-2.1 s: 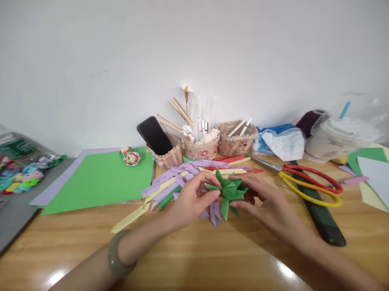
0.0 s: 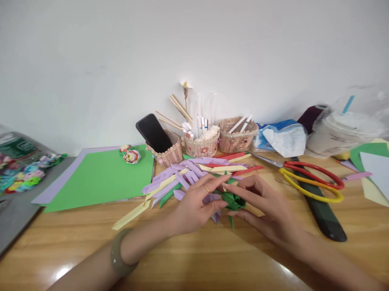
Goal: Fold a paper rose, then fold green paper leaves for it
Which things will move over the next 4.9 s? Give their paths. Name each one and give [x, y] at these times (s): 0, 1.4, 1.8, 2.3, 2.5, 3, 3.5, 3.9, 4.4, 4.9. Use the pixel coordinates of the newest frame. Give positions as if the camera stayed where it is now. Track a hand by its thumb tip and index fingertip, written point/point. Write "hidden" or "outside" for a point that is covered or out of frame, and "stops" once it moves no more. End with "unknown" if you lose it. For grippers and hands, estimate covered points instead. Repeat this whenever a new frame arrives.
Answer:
green folded paper flower: [233, 199] [228, 196] [228, 199] [228, 197] [229, 196] [228, 194] [227, 200] [233, 203] [239, 210] [233, 208]
left hand: [226, 203]/[234, 178] [233, 204]/[234, 184] [235, 207]/[241, 187] [229, 198]/[235, 183] [228, 193]/[234, 184] [221, 184]/[222, 185] [230, 194]/[224, 184] [227, 195]/[229, 188] [233, 205]/[237, 196] [228, 201]/[233, 197]
right hand: [233, 205]/[222, 186] [237, 201]/[235, 194] [233, 209]/[226, 194] [239, 202]/[240, 207] [241, 204]/[242, 209] [238, 205]/[237, 208] [241, 222]/[226, 216] [243, 204]/[237, 194] [241, 201]/[234, 195] [239, 200]/[233, 197]

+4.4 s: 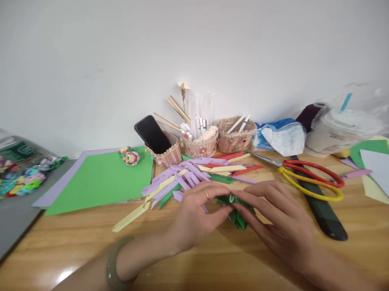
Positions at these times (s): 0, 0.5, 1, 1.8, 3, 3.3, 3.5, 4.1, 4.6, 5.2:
green folded paper flower: [237, 210] [231, 207] [231, 208] [233, 210] [233, 213] [232, 215] [234, 216] [236, 216] [233, 217] [234, 229]
left hand: [231, 205]/[235, 196] [226, 201]/[231, 197] [226, 200]/[230, 197] [228, 202]/[236, 195] [235, 206]/[226, 201] stops
right hand: [239, 201]/[231, 195] [237, 200]/[231, 197] [236, 199]/[234, 201] [236, 200]/[235, 200] [234, 203]/[238, 209] [234, 204]/[238, 210] [233, 203]/[237, 209] [230, 195]/[235, 202] [228, 198]/[233, 199] [230, 203]/[236, 207]

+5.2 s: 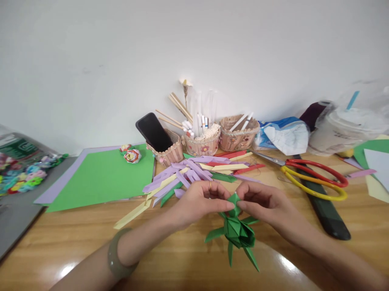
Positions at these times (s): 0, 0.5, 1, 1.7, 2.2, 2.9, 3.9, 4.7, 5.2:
green folded paper flower: [237, 228] [230, 220] [230, 216] [230, 215] [231, 211] [230, 193] [227, 192] [234, 206] [235, 205]
left hand: [236, 208]/[229, 202] [230, 202]/[228, 199] [226, 200]/[228, 201] [221, 200]/[224, 202] [226, 194]/[228, 196] [221, 194]/[229, 198] [217, 184]/[216, 188] [227, 189]/[223, 188] [231, 197]/[232, 191]
right hand: [234, 202]/[239, 206] [236, 201]/[234, 205] [235, 200]/[234, 207] [234, 202]/[234, 210] [239, 201]/[233, 206] [234, 195]/[241, 209] [232, 194]/[237, 209] [238, 192]/[233, 190] [241, 197]/[238, 192]

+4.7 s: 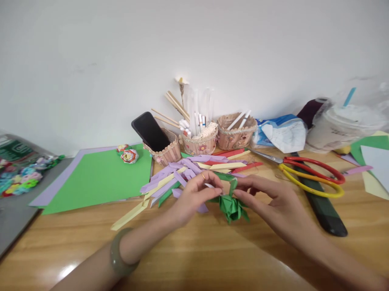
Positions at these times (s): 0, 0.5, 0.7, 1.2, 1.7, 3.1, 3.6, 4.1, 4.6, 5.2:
green folded paper flower: [232, 205] [232, 204] [232, 204] [231, 206] [232, 205] [232, 214] [235, 219] [230, 218] [231, 215] [236, 212]
left hand: [224, 188]/[220, 187] [228, 196]/[229, 190] [228, 196]/[229, 193] [227, 196]/[227, 195] [227, 195]/[226, 195] [232, 202]/[228, 200] [231, 205]/[228, 198] [225, 199]/[227, 200] [223, 200]/[224, 199] [230, 195]/[229, 191]
right hand: [235, 191]/[230, 189] [239, 196]/[235, 191] [238, 197]/[234, 192] [237, 201]/[235, 199] [240, 200]/[237, 201] [232, 200]/[235, 202] [233, 201]/[235, 204] [236, 199]/[234, 203] [238, 199]/[238, 204] [245, 200]/[235, 207]

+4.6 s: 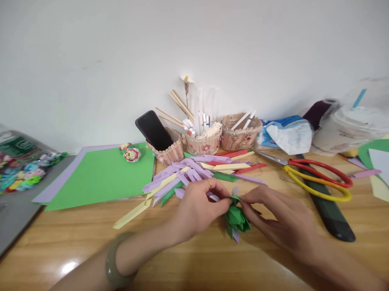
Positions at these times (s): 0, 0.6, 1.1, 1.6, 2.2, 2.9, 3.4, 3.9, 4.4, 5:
green folded paper flower: [236, 217] [241, 214] [233, 189] [236, 193] [236, 194] [230, 216] [238, 208] [240, 213] [232, 205] [236, 208]
left hand: [227, 201]/[229, 200] [235, 197]/[234, 192] [225, 191]/[231, 194] [222, 190]/[225, 194] [218, 188]/[223, 191] [224, 199]/[218, 198] [225, 200]/[231, 192] [240, 208]/[232, 201] [227, 191]/[228, 188] [233, 198]/[230, 197]
right hand: [244, 201]/[244, 206] [251, 202]/[240, 208] [241, 191]/[248, 206] [246, 187]/[255, 202] [249, 187]/[258, 203] [239, 194]/[229, 196] [244, 191]/[236, 191] [242, 193]/[234, 191] [241, 195]/[229, 185] [240, 200]/[236, 195]

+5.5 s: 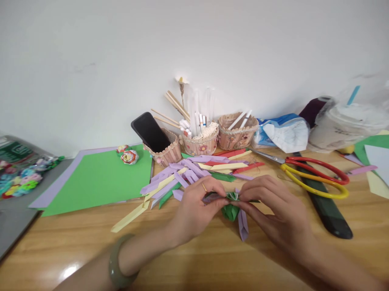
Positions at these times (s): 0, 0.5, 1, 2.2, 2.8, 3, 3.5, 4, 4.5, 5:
green folded paper flower: [231, 207] [232, 220] [233, 216] [229, 216] [226, 215] [227, 216] [236, 211] [230, 191] [226, 188] [224, 185]
left hand: [229, 199]/[225, 201] [237, 204]/[222, 199] [236, 202]/[220, 190] [223, 200]/[223, 202] [223, 202]/[219, 201] [220, 205]/[219, 206] [229, 198]/[229, 196] [222, 194]/[229, 198] [216, 188]/[220, 191] [213, 183]/[213, 187]
right hand: [237, 199]/[242, 205] [231, 203]/[238, 203] [227, 203]/[236, 198] [235, 200]/[236, 208] [232, 202]/[233, 209] [231, 202]/[232, 209] [241, 194]/[234, 195] [235, 191]/[242, 204] stops

